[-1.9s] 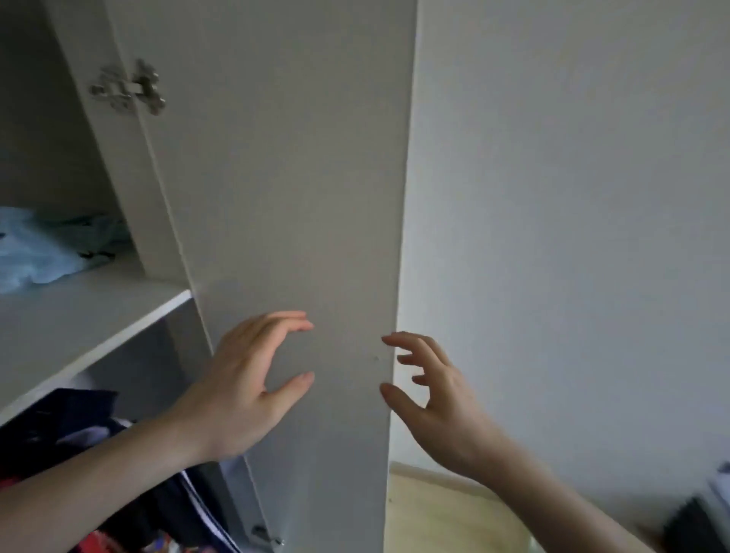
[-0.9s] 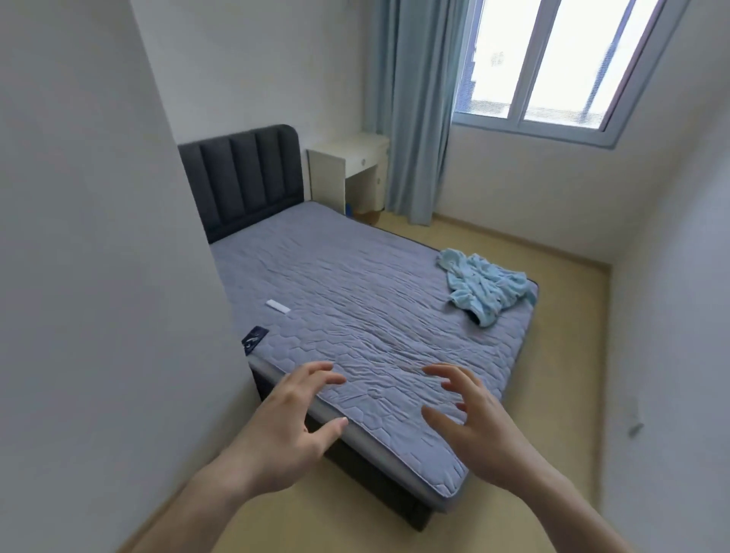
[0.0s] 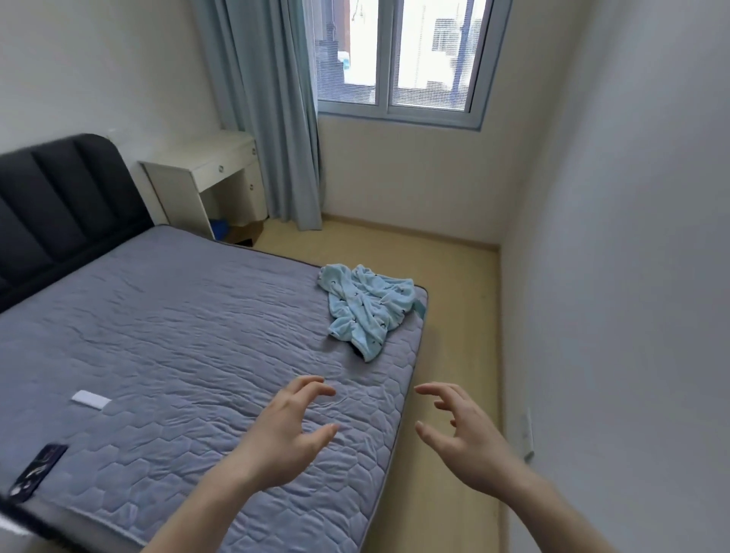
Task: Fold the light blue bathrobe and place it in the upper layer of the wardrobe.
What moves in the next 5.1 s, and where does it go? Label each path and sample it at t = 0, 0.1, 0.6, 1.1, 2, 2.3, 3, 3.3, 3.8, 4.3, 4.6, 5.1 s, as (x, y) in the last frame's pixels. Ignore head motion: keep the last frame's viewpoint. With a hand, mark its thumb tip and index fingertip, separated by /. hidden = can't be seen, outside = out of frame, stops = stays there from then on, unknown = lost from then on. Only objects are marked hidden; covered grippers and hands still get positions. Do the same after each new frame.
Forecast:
light blue fleece bathrobe: (365, 306) (365, 306) (365, 306) (365, 306) (366, 295) (363, 275) (369, 325) (339, 320) (256, 218) (296, 316) (315, 364) (314, 395)
left hand: (339, 423)/(339, 392) (358, 398)/(356, 372) (338, 327)/(332, 315) (337, 306)/(331, 304) (341, 355)/(336, 356) (350, 331)/(345, 331) (296, 321)/(300, 307) (251, 292)/(251, 285) (180, 159)/(179, 161) (293, 349)/(293, 349) (346, 404)/(345, 407) (294, 427)/(285, 436)
right hand: (415, 423)/(414, 391) (430, 390)/(428, 363) (407, 317)/(403, 304) (378, 302)/(372, 298) (363, 350)/(364, 352) (367, 298)/(367, 292) (390, 263)/(372, 258) (355, 234)/(348, 239) (306, 143)/(297, 140) (345, 289)/(339, 292) (372, 348)/(368, 353) (347, 374)/(341, 372)

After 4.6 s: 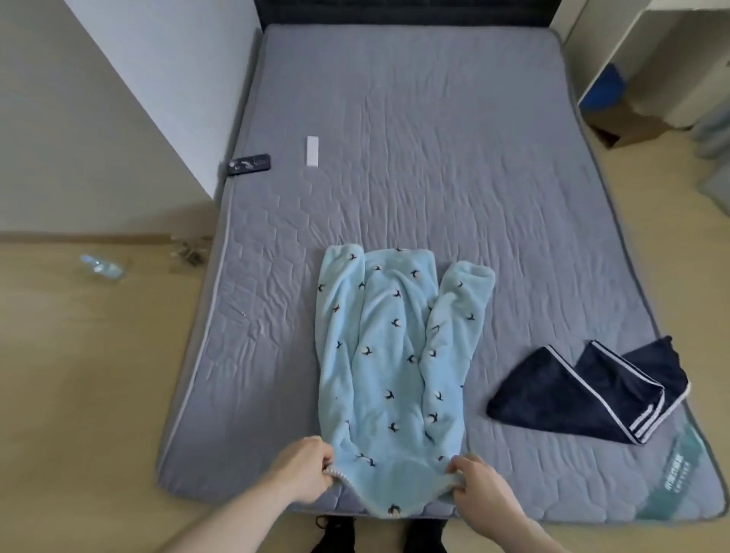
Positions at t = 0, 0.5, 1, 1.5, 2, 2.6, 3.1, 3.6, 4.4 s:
light blue fleece bathrobe: (394, 376) (385, 374) (388, 368) (413, 352) (425, 354) (416, 358) (412, 362) (413, 356) (395, 367)
left hand: (329, 473)/(319, 475) (327, 373)/(318, 365) (347, 334)/(337, 333) (411, 308)/(402, 290) (466, 308)/(442, 277) (387, 442)/(374, 435) (417, 497)/(426, 494) (381, 379)/(389, 373) (355, 364)/(354, 349)
right hand: (459, 485)/(447, 478) (429, 416)/(432, 402) (423, 398)/(425, 384) (463, 384)/(463, 373) (485, 397)/(482, 387) (424, 364)/(438, 368) (456, 406)/(456, 403) (447, 327)/(474, 333) (379, 347)/(370, 318)

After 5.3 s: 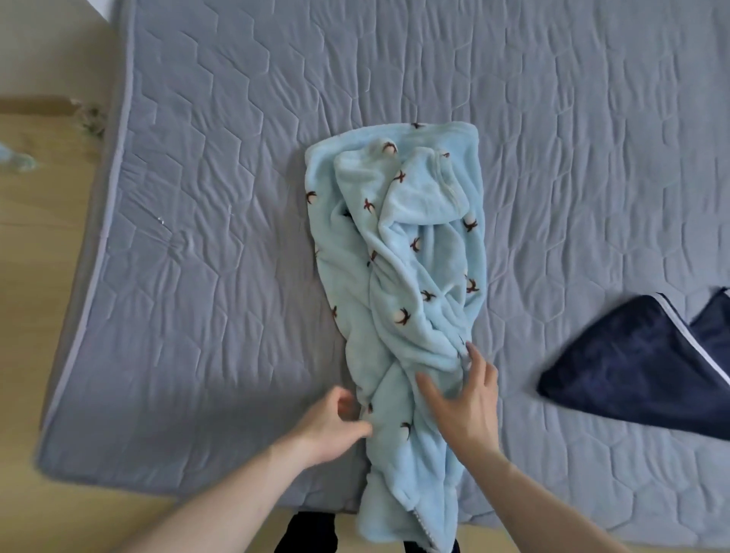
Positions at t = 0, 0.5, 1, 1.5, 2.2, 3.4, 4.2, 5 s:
light blue fleece bathrobe: (405, 319) (407, 325) (410, 337) (409, 259) (400, 213) (407, 358) (408, 377) (397, 386)
left hand: (377, 431)/(357, 404) (392, 488)/(381, 461) (387, 450)/(371, 446) (389, 272)/(407, 267) (376, 191)/(335, 183) (403, 367)/(387, 362) (361, 355)/(364, 352) (357, 366)/(338, 333)
right hand: (417, 374)/(463, 344) (423, 458)/(434, 454) (444, 420)/(458, 410) (477, 286)/(475, 293) (411, 201)/(442, 168) (417, 361)/(455, 294) (451, 390)/(460, 368) (454, 395)/(448, 371)

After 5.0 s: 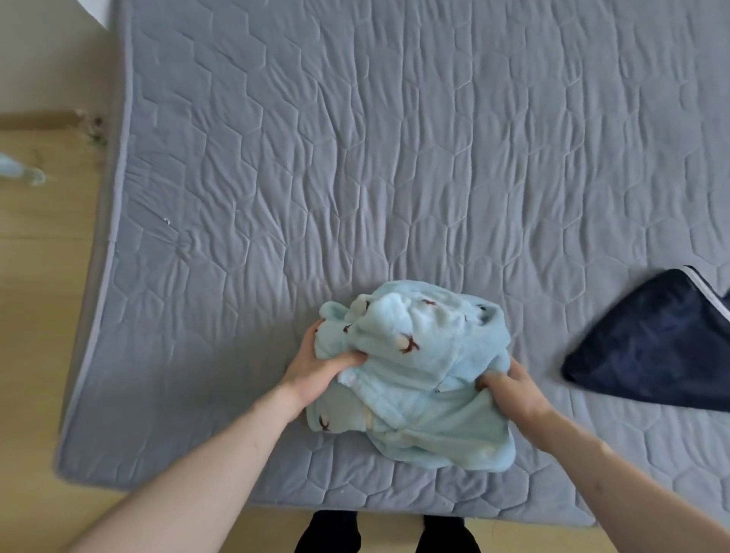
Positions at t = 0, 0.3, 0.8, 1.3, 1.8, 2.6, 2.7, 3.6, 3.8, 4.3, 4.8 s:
light blue fleece bathrobe: (413, 374) (407, 376) (415, 383) outside hidden hidden hidden hidden hidden hidden hidden
left hand: (370, 354)/(349, 322) (354, 353)/(351, 338) (372, 367)/(370, 358) outside/(302, 514) unknown
right hand: (473, 381)/(465, 357) (460, 357)/(466, 345) (447, 382)/(456, 372) outside/(545, 459) unknown

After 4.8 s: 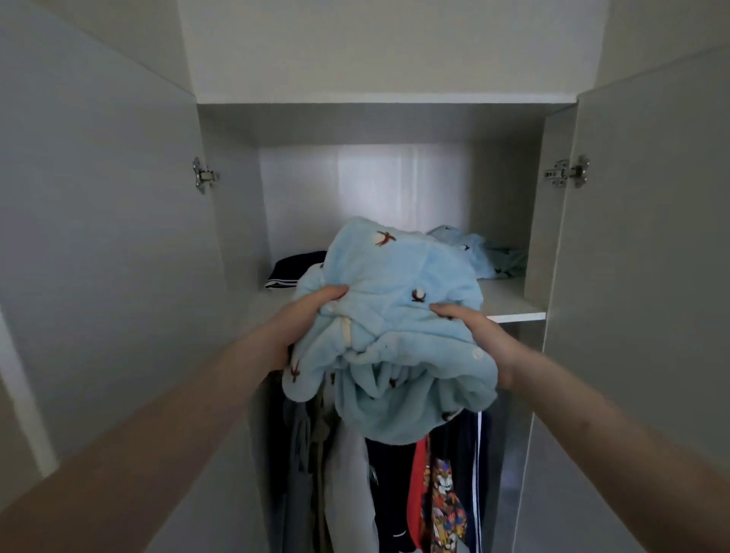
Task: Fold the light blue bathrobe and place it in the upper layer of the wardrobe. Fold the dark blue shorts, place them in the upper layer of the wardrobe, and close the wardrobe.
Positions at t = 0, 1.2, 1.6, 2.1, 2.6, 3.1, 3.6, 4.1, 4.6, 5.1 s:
light blue fleece bathrobe: (394, 328) (318, 274) (321, 275) (316, 278) (311, 278) (320, 266) (324, 272) hidden hidden hidden
left hand: (351, 289)/(357, 304) (302, 245)/(284, 228) (325, 254)/(317, 254) (300, 255)/(272, 271) (277, 265)/(278, 274) (312, 258)/(303, 250) (423, 388)/(430, 370) outside unknown
right hand: (431, 309)/(422, 314) (336, 252)/(340, 265) (346, 261)/(350, 259) (350, 261)/(347, 265) (345, 261)/(349, 263) (352, 276)/(358, 267) (465, 385)/(467, 356) outside unknown

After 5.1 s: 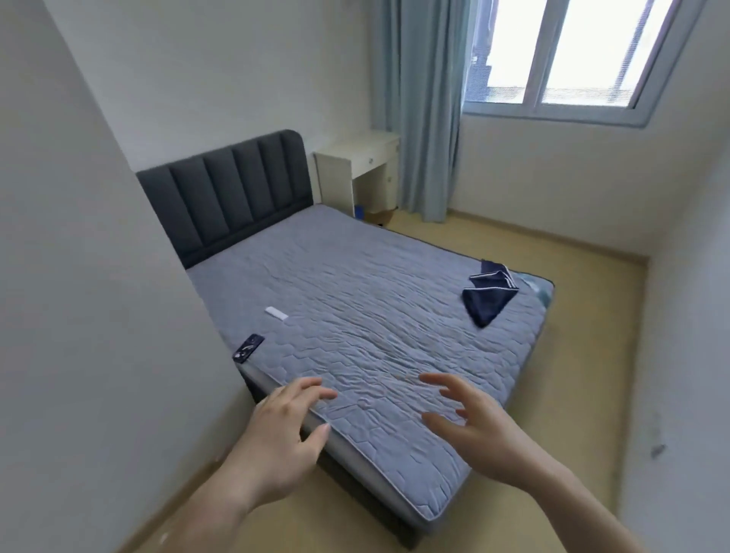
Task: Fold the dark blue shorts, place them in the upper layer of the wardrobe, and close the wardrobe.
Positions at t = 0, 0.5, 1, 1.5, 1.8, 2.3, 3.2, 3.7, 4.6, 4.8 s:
dark blue shorts with white stripes: (490, 294) (490, 294) (490, 294) (490, 294) (490, 294) (490, 294) (492, 284) (500, 293) (478, 333) (479, 339)
left hand: (329, 423)/(339, 395) (454, 327)/(463, 311) (523, 292)/(525, 285) (507, 268)/(506, 264) (494, 260)/(495, 257) (476, 273)/(476, 270) (467, 314)/(466, 313) (489, 287)/(488, 285) (478, 330)/(467, 325) (472, 326)/(456, 325)
right hand: (422, 410)/(418, 375) (535, 347)/(537, 323) (605, 295)/(602, 279) (576, 255)/(572, 246) (550, 251)/(545, 247) (510, 274)/(503, 272) (485, 298)/(484, 298) (508, 266)/(507, 265) (516, 338)/(513, 341) (500, 333)/(497, 331)

